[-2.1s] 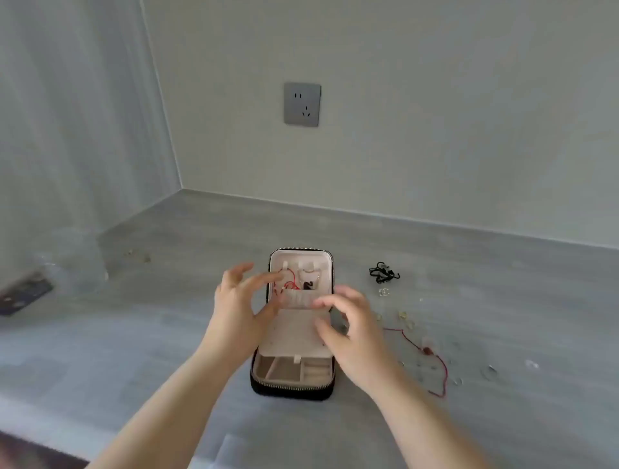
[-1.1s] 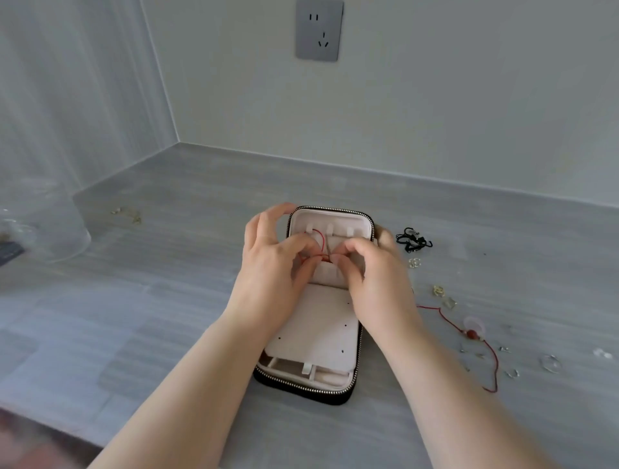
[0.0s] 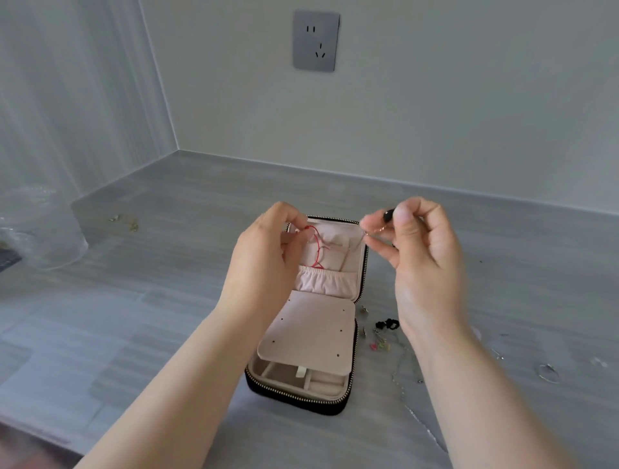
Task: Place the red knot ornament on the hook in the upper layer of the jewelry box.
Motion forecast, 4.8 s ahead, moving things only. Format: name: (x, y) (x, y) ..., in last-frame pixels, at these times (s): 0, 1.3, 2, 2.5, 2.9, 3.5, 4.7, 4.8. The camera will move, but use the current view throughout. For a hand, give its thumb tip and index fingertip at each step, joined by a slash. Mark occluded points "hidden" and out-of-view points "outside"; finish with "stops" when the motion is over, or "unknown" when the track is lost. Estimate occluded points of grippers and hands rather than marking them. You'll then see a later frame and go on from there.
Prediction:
black jewelry box with pink lining: (312, 319) (317, 317) (313, 311) (328, 319) (329, 319) (326, 304) (319, 310) (320, 311)
red cord necklace with silver pendant: (317, 248) (305, 149) (336, 249) (330, 247) (346, 213) (372, 204) (326, 224) (322, 223)
gold chain with black pendant: (372, 230) (337, 238) hidden hidden (342, 246) (340, 229) hidden hidden
left hand: (307, 229)/(306, 230) (323, 241)/(332, 230) (321, 226)/(338, 230) (330, 222)/(338, 208) (313, 226)/(326, 201) (309, 215)/(325, 203) (294, 209)/(306, 196) (291, 207)/(303, 193)
right hand: (400, 208)/(394, 215) (327, 107)/(300, 136) (341, 255)/(331, 245) (335, 237)/(342, 226) (370, 176)/(371, 185) (360, 157)/(374, 167) (324, 196)/(324, 201) (325, 190)/(323, 195)

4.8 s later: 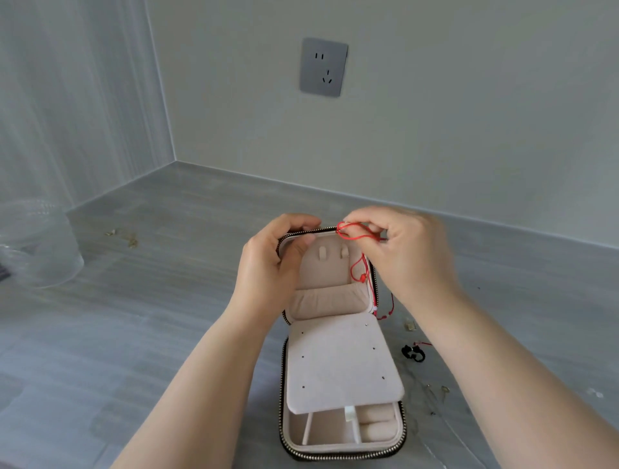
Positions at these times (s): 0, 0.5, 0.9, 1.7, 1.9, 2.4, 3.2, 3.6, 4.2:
black jewelry box with pink lining: (337, 342) (319, 360) (309, 349) (309, 349) (309, 350) (307, 355) (299, 338) (320, 342) (320, 342)
red cord necklace with silver pendant: (363, 266) (350, 280) (365, 274) (362, 266) (369, 273) (370, 267) (445, 247) (427, 353) (388, 379)
gold chain with black pendant: hidden hidden (335, 275) (335, 265) (335, 274) (338, 266) (410, 273) (416, 338) (395, 378)
left hand: (308, 235)/(323, 224) (315, 247)/(325, 234) (304, 247)/(315, 235) (338, 267)/(322, 244) (336, 262)/(322, 247) (329, 256)/(322, 252) (317, 247)/(316, 228) (437, 385)/(446, 351) (377, 358)/(391, 378)
right hand: (345, 221)/(341, 225) (335, 246)/(332, 254) (340, 238)/(344, 245) (332, 241)/(338, 245) (335, 264)/(353, 250) (340, 238)/(353, 251) (422, 180)/(429, 192) (418, 299)/(415, 311) (412, 406)/(400, 380)

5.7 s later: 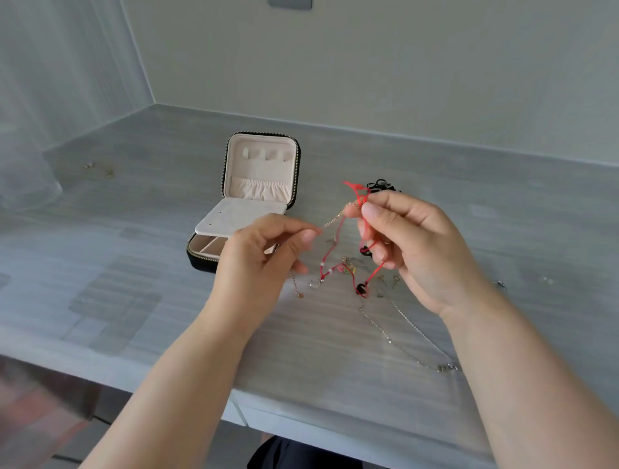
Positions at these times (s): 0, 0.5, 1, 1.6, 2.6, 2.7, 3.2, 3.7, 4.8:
red cord necklace with silver pendant: (353, 237) (321, 263) (332, 255) (331, 265) (361, 215) (349, 227) (307, 255) (315, 261) (342, 282)
gold chain with black pendant: (327, 225) (290, 229) (272, 214) (293, 287) (281, 277) (283, 278) (280, 281) (287, 286) (283, 268)
left hand: (311, 231)/(322, 231) (277, 204)/(286, 208) (236, 192)/(247, 202) (323, 229)/(328, 227) (284, 216)/(305, 211) (289, 221)/(308, 211) (286, 218)/(314, 212) (319, 231)/(333, 222) (268, 205)/(271, 214)
right hand: (360, 208)/(343, 219) (328, 273)/(308, 230) (339, 240)/(338, 239) (330, 243)/(319, 238) (402, 177)/(395, 184) (377, 191)/(369, 197) (320, 258)/(331, 275) (295, 270)/(285, 255) (362, 193)/(348, 225)

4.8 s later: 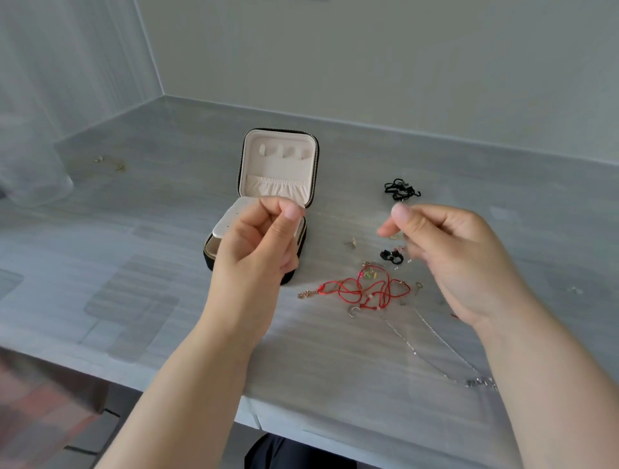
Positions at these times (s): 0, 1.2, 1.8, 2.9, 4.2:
gold chain with black pendant: (308, 276) (253, 230) (293, 178) (293, 162) (303, 172)
left hand: (292, 209)/(298, 220) (273, 110)/(271, 123) (292, 139)/(299, 151) (280, 152)/(286, 166) (292, 190)/(301, 167)
right hand: (393, 199)/(375, 231) (331, 240)/(319, 276) (292, 171)/(279, 158) (302, 159)/(301, 182) (307, 173)/(306, 181)

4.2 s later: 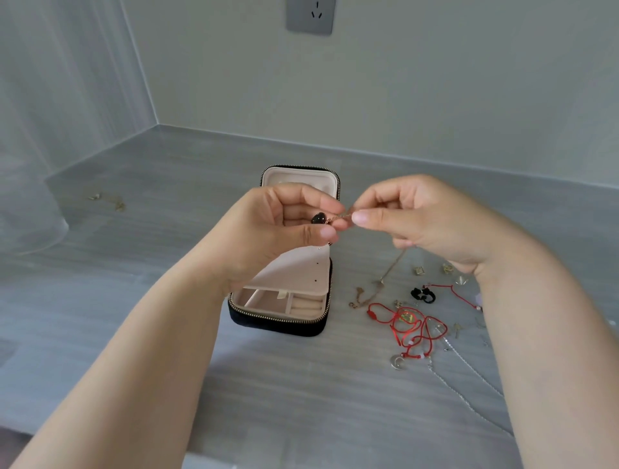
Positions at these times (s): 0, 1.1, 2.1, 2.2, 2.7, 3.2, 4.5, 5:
gold chain with black pendant: (343, 219) (324, 182) (273, 198) (273, 200) (271, 206) (267, 207) (287, 205) (293, 203)
left hand: (335, 238)/(341, 213) (299, 208)/(304, 213) (290, 201)/(278, 155) (287, 195)/(278, 156) (274, 180)/(277, 161) (268, 177)/(272, 162) (259, 215)/(283, 196) (281, 226)/(282, 213)
right hand: (346, 218)/(346, 227) (351, 155)/(355, 162) (270, 160)/(271, 157) (274, 162)/(274, 162) (299, 176)/(298, 180) (278, 171)/(283, 179) (318, 229)/(315, 229) (325, 233)/(326, 239)

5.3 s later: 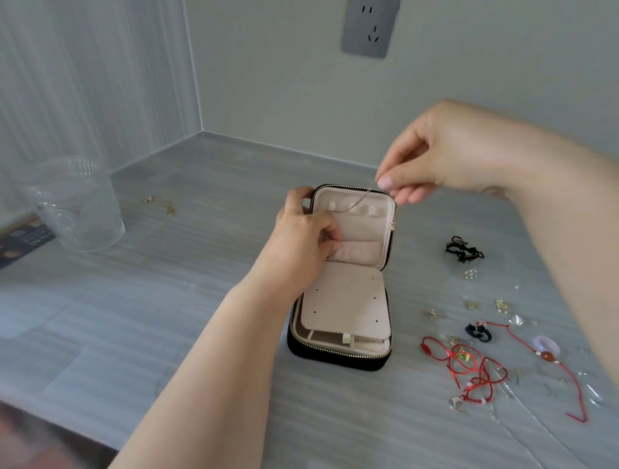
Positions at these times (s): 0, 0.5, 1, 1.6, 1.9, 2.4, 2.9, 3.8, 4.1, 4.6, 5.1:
black jewelry box with pink lining: (346, 278) (348, 284) (349, 286) (348, 287) (349, 287) (347, 286) (354, 290) stops
red cord necklace with silver pendant: (466, 369) (466, 369) (466, 369) (466, 369) (466, 369) (466, 369) (474, 375) (477, 211) (491, 253) (432, 282) (477, 251)
gold chain with black pendant: (356, 205) (353, 215) (356, 234) (338, 239) (338, 239) (338, 239) hidden hidden hidden hidden hidden
left hand: (327, 240)/(332, 239) (339, 245)/(339, 247) (337, 244)/(340, 246) (338, 242)/(348, 228) (353, 268)/(353, 220) (351, 258)/(357, 235) (406, 278)/(411, 233) (440, 309)/(430, 265) (418, 299)/(433, 263) (423, 279)/(416, 215) (417, 304)/(427, 224)
right hand: (379, 185)/(379, 188) (355, 190)/(352, 188) (362, 229)/(359, 219) (372, 256)/(353, 240) (361, 263)/(345, 237) (440, 305)/(435, 296) (469, 382)/(478, 385) (574, 91)/(553, 112) (566, 153)/(555, 158) (411, 280)/(403, 256) (525, 205)/(509, 219)

